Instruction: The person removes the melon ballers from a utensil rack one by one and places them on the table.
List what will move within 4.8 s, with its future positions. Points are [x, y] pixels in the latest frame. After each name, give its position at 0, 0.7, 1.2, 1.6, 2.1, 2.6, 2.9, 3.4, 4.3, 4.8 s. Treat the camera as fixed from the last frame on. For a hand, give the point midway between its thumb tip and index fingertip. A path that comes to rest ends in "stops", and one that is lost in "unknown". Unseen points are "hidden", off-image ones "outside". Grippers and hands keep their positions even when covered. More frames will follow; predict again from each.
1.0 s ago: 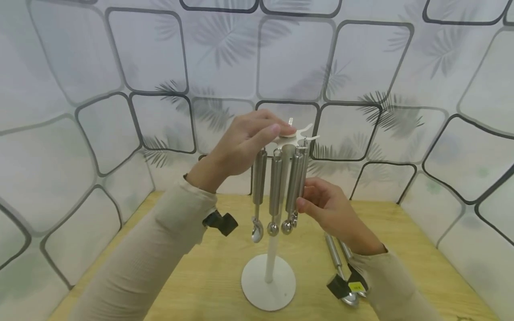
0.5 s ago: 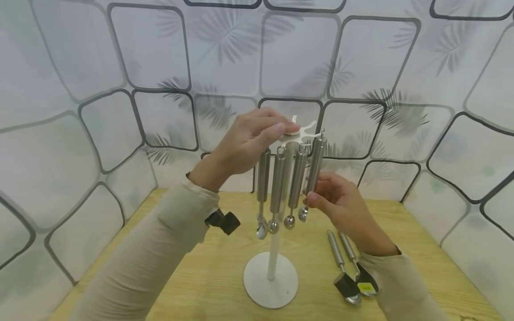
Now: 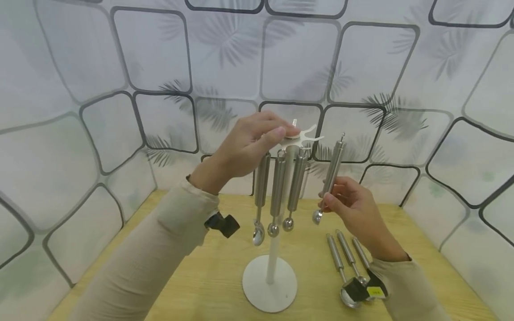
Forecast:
small steel melon baller: [331, 178] [348, 198] [360, 210] [371, 227] [378, 241] [378, 255] [376, 257] stops
right hand: [323, 191] [345, 208] [360, 218] [371, 233] [379, 245] [379, 256] [378, 261] [376, 264] [380, 252] [367, 223]

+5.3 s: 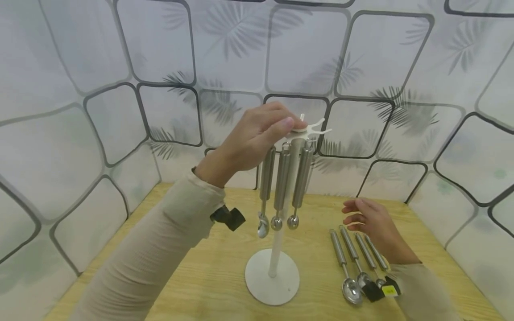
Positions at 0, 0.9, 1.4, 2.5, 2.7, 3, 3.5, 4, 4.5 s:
small steel melon baller: [300, 185] [316, 179] [318, 175] [350, 190] [355, 194] [366, 201] [381, 214] [390, 227] [394, 240]
right hand: [350, 202] [309, 190] [309, 194] [347, 190] [353, 193] [363, 200] [378, 212] [388, 223] [391, 236]

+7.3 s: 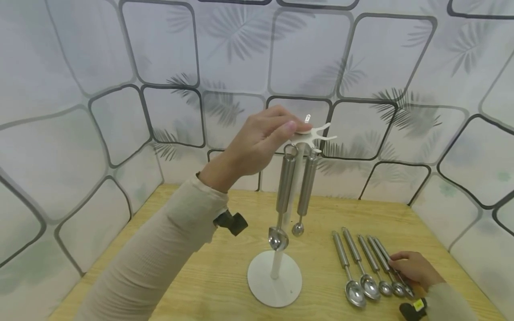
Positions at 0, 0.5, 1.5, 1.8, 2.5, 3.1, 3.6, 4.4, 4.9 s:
oval steel melon baller: [306, 192] [306, 192] [306, 192] [306, 192] [322, 181] [327, 183] [337, 182] [342, 204] [341, 214]
right hand: [388, 260] [392, 254] [355, 206] [344, 198] [318, 184] [314, 191] [323, 188] [336, 201] [336, 210]

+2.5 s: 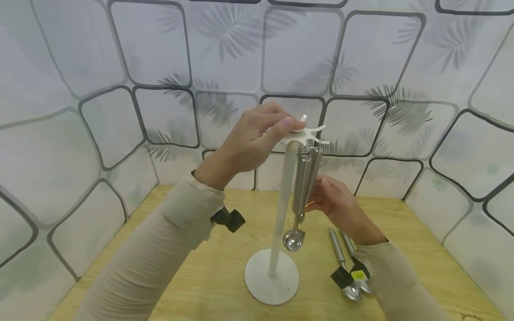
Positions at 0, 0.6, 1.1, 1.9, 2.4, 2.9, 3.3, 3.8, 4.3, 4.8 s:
oval steel melon baller: [312, 178] [317, 180] [327, 179] [335, 201] [334, 211] [333, 224] [332, 234] [329, 242] [330, 243] [328, 250]
right hand: [310, 182] [306, 189] [315, 185] [329, 199] [330, 207] [329, 218] [329, 227] [324, 234] [324, 236] [325, 243]

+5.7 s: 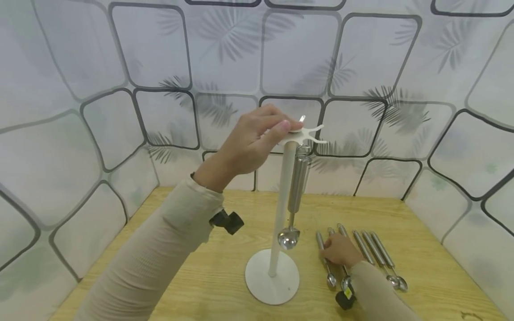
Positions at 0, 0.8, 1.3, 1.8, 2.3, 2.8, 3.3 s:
large steel melon baller: [296, 197] [296, 197] [296, 197] [307, 198] [333, 191] [359, 205] [382, 223]
right hand: [323, 251] [317, 225] [308, 207] [297, 210] [319, 203] [352, 208] [376, 224]

